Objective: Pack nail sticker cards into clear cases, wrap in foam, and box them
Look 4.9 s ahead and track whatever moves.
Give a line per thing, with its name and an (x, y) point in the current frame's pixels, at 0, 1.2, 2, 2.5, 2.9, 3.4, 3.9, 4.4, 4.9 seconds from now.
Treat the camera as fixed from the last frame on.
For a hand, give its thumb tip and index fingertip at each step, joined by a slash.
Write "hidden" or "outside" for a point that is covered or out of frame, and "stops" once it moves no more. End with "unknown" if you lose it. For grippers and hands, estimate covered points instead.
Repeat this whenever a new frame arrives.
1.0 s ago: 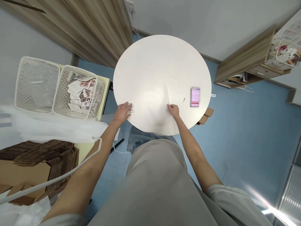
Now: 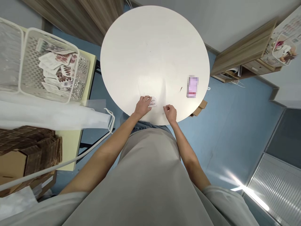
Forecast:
white foam wrap strip: (158, 91) (147, 76) (145, 78) (148, 79) (147, 79) (144, 73) (140, 71) (139, 70) (147, 88)
left hand: (150, 107)/(153, 98) (141, 104)/(141, 105) (145, 105)/(149, 101) (148, 118)/(151, 104) (143, 111)/(150, 102) (145, 97)/(143, 96) (140, 95)/(140, 97) (146, 97)/(146, 87) (148, 112)/(148, 103)
right hand: (164, 107)/(164, 109) (152, 103)/(154, 103) (150, 103)/(153, 103) (150, 102)/(152, 103) (156, 103)/(154, 100) (151, 96)/(151, 95) (150, 92)/(151, 91) (149, 91)/(145, 89) (150, 112)/(149, 105)

